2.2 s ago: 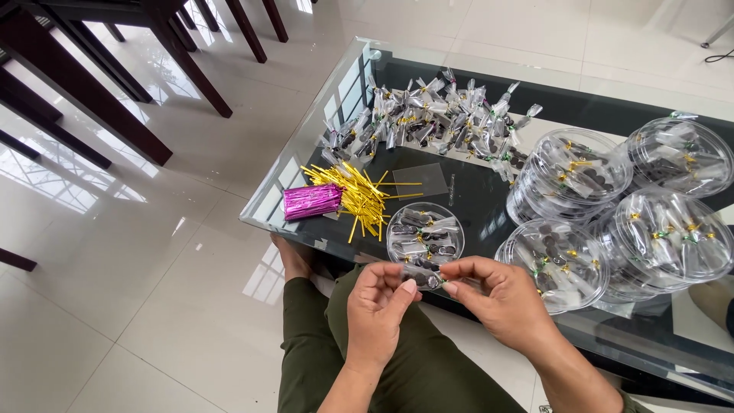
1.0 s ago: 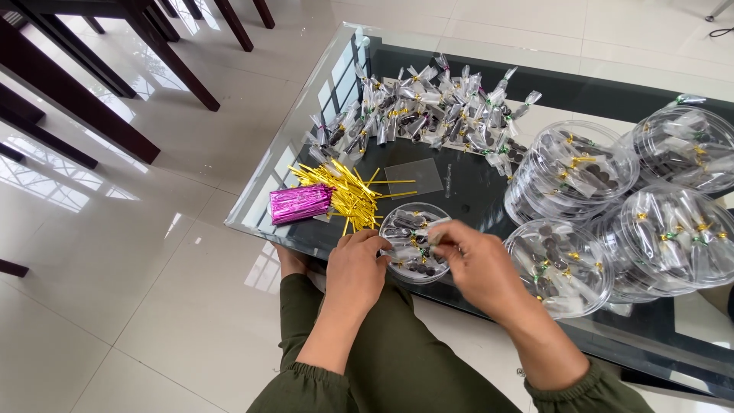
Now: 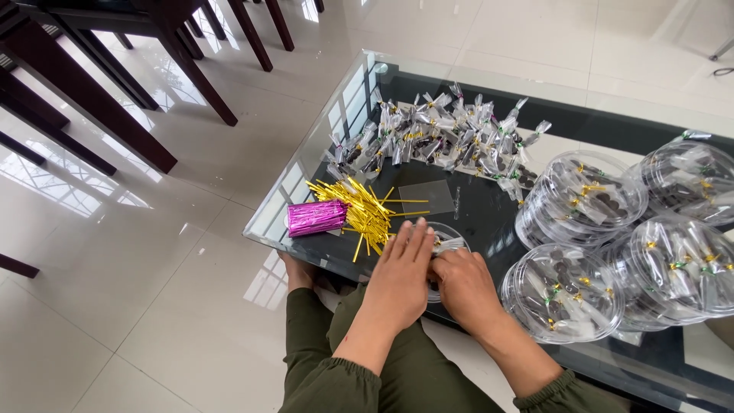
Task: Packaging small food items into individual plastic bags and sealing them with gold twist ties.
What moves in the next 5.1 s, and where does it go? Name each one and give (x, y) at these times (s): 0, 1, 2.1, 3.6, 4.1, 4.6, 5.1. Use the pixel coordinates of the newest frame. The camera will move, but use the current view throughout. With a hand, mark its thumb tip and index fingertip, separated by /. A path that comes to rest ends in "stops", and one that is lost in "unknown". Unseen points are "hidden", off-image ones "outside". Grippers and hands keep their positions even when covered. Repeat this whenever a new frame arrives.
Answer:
clear food packet with gold twist tie: hidden hidden (466, 161) (422, 305) (416, 313) (420, 319) (414, 311)
left hand: (417, 272)/(427, 235) (451, 284)/(435, 239) (452, 286)/(436, 243) (416, 317)/(410, 307) (415, 311)/(415, 299) (416, 310)/(417, 317) (404, 301)/(407, 310)
right hand: (437, 273)/(436, 278) (466, 155)/(468, 139) (465, 154)/(463, 156) (432, 295)/(429, 297) (422, 308)/(416, 296) (423, 300)/(422, 308) (421, 313)/(423, 320)

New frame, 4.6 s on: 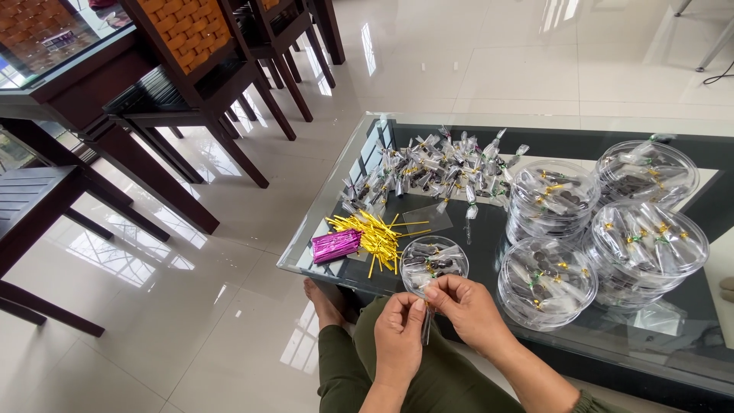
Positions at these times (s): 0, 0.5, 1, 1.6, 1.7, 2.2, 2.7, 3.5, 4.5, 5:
left hand: (421, 300)/(424, 307) (411, 295)/(415, 303) (411, 295)/(416, 299) (414, 295)/(417, 305) (417, 296)/(420, 305) (429, 299)/(417, 282) (423, 301)/(429, 298) (415, 295)/(418, 300) (413, 300)/(417, 295) (426, 307)/(420, 285)
right hand: (426, 290)/(427, 299) (425, 301)/(428, 307) (426, 299)/(420, 298) (430, 297)/(432, 306) (435, 295)/(438, 308) (438, 291)/(435, 300) (428, 292)/(427, 267) (424, 303)/(424, 297) (427, 297)/(433, 312) (429, 299)/(425, 294)

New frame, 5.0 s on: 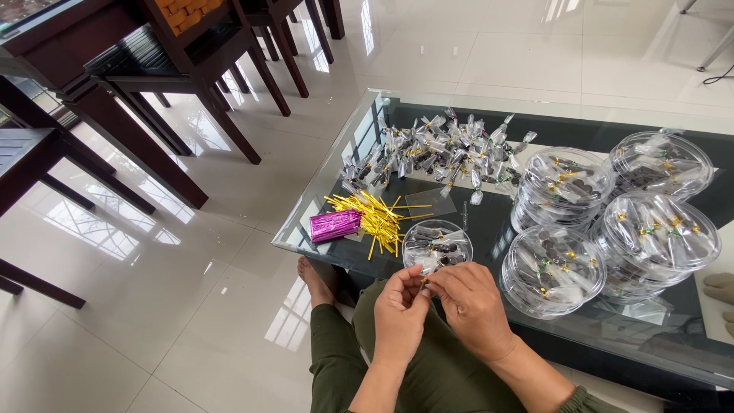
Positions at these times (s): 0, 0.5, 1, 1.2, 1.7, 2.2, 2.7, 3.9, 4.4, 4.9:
clear food packet with gold twist tie: (425, 281) (436, 285) (439, 288) (438, 288) (432, 297) (424, 299) (443, 292) (435, 284) (427, 288) (442, 294)
left hand: (428, 290)/(423, 268) (438, 299)/(425, 262) (440, 298)/(432, 267) (439, 300)/(435, 272) (425, 293)/(430, 302) (410, 276)/(409, 264) (444, 313)/(450, 315) (433, 294)/(434, 285) (424, 290)/(426, 284) (440, 297)/(446, 297)
right hand: (434, 282)/(430, 277) (444, 275)/(440, 279) (443, 275)/(439, 271) (441, 277)/(436, 274) (436, 286)/(440, 283) (435, 295)/(436, 296) (449, 282)/(452, 282) (440, 278)/(436, 279) (438, 285)/(436, 294) (451, 285)/(448, 295)

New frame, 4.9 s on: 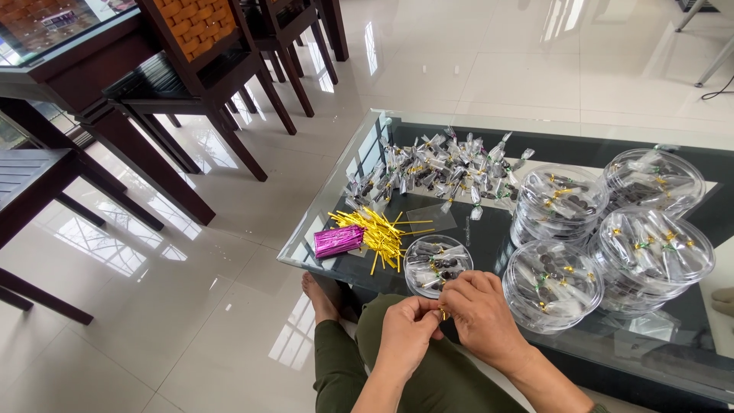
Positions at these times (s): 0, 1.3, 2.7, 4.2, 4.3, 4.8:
clear food packet with gold twist tie: (442, 310) (442, 306) (430, 303) (422, 296) (422, 296) (428, 302)
left hand: (440, 312)/(446, 313) (443, 320)/(448, 320) (425, 318)/(432, 297) (422, 311)/(417, 290) (421, 312)/(415, 289) (424, 308)/(425, 293)
right hand: (451, 300)/(447, 311) (446, 301)/(448, 313) (444, 298)/(440, 304) (425, 305)/(429, 293) (426, 304)/(427, 294) (437, 299)/(428, 296)

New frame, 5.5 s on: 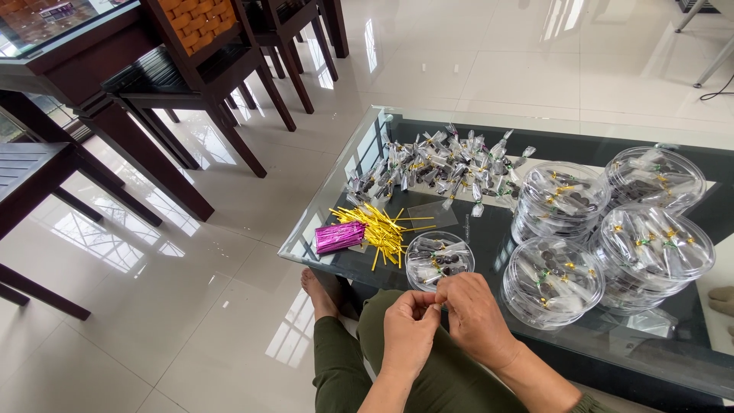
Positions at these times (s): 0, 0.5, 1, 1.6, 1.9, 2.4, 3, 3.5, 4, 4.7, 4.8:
clear food packet with gold twist tie: (439, 302) (429, 291) (433, 291) (428, 291) (431, 291) (429, 292) (430, 293) (430, 292) (438, 292) stops
left hand: (438, 304)/(441, 301) (429, 301)/(428, 289) (428, 300)/(431, 287) (422, 295)/(428, 290) (426, 296)/(430, 292) (424, 298)/(428, 296) (422, 296)/(427, 300) (422, 299)/(425, 299) (435, 302)/(436, 296) stops
right hand: (450, 294)/(441, 301) (434, 294)/(431, 295) (438, 295)/(430, 287) (434, 299)/(430, 295) (437, 299)/(436, 298) (437, 298)/(435, 304) (440, 301)/(437, 298) (443, 292)/(438, 297) (438, 293)/(437, 289) (449, 294)/(439, 294) (452, 291)/(444, 287)

